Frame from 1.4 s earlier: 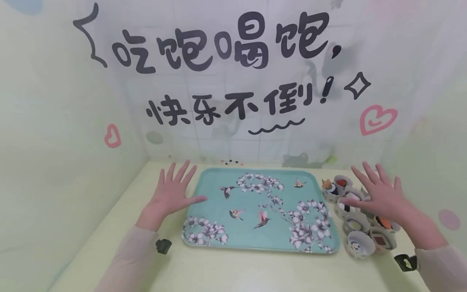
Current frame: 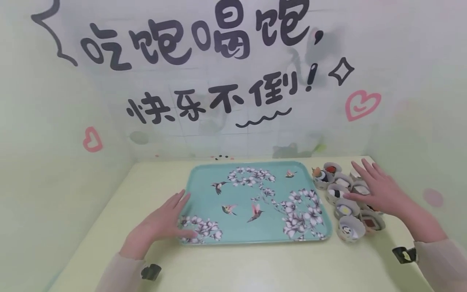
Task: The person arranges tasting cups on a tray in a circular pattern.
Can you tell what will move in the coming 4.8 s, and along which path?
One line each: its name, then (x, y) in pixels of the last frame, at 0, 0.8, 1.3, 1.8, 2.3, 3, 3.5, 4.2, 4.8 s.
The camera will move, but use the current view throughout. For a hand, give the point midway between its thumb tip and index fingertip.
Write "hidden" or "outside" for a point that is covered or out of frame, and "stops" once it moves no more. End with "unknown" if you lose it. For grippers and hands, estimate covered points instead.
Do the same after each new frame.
paper cup with orange salmon sushi: (373, 206) (373, 206) (373, 206) (373, 206) (373, 206) (373, 205) (373, 205) (377, 202) (376, 189)
left hand: (187, 214) (179, 224) (180, 223) unknown
right hand: (342, 179) (355, 180) (366, 185) (369, 192) unknown

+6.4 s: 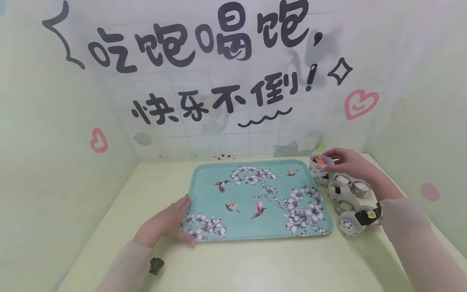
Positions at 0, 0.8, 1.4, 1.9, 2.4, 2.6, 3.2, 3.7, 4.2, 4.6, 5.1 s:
paper cup with orange salmon sushi: (320, 165) (292, 163) (269, 166) (261, 164) (255, 166) stops
right hand: (314, 163) (286, 161) (263, 164) (255, 162) (250, 163) (248, 164) (247, 164) (250, 160) (252, 158) (255, 155) (260, 163)

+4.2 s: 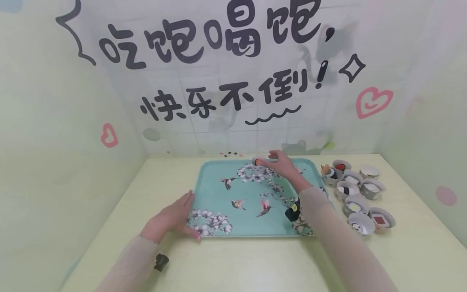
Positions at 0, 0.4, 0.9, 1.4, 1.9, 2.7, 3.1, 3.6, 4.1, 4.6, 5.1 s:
white paper cup with panda print: (361, 225) (361, 225) (361, 225) (361, 225) (361, 225) (361, 225) (360, 225) (358, 225) (355, 218) (334, 206) (309, 195)
right hand: (259, 156) (262, 154) (267, 162) (295, 178) (353, 205) (368, 233) (359, 226) (351, 222) (347, 214) (325, 202) (302, 190)

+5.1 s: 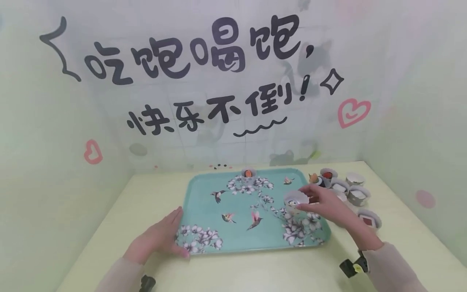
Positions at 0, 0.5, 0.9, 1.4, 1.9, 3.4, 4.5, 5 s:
white paper cup with panda print: (296, 203) (276, 191) (267, 182) (268, 178) (265, 178) stops
right hand: (291, 199) (272, 188) (264, 179) (264, 174) (261, 176) (258, 177) (263, 173) (272, 173)

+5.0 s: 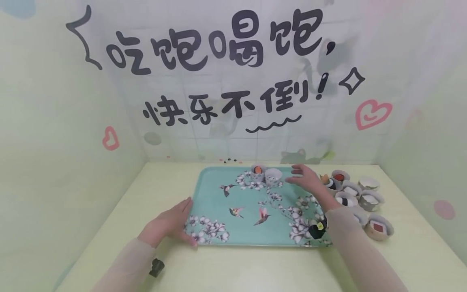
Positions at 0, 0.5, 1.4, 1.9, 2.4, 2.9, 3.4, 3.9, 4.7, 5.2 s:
right hand: (282, 172) (292, 171) (322, 180) (348, 191) (364, 201) (379, 210) (377, 221) (372, 225) (374, 226) (377, 227)

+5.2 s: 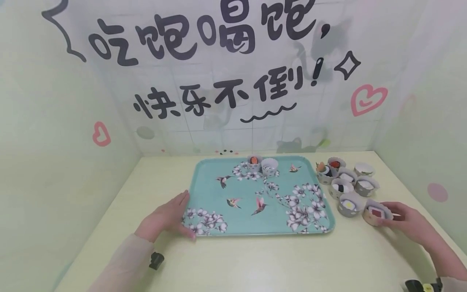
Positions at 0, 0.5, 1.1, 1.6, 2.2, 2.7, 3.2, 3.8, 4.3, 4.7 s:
paper cup with dark red topped sushi: (377, 214) (379, 208) (376, 196) (364, 188) (347, 182) (337, 181) (327, 181) (315, 178) (301, 177) (294, 176)
right hand: (372, 213) (373, 210) (371, 197) (359, 187) (342, 180) (332, 179) (323, 179) (309, 176) (295, 175) (287, 173)

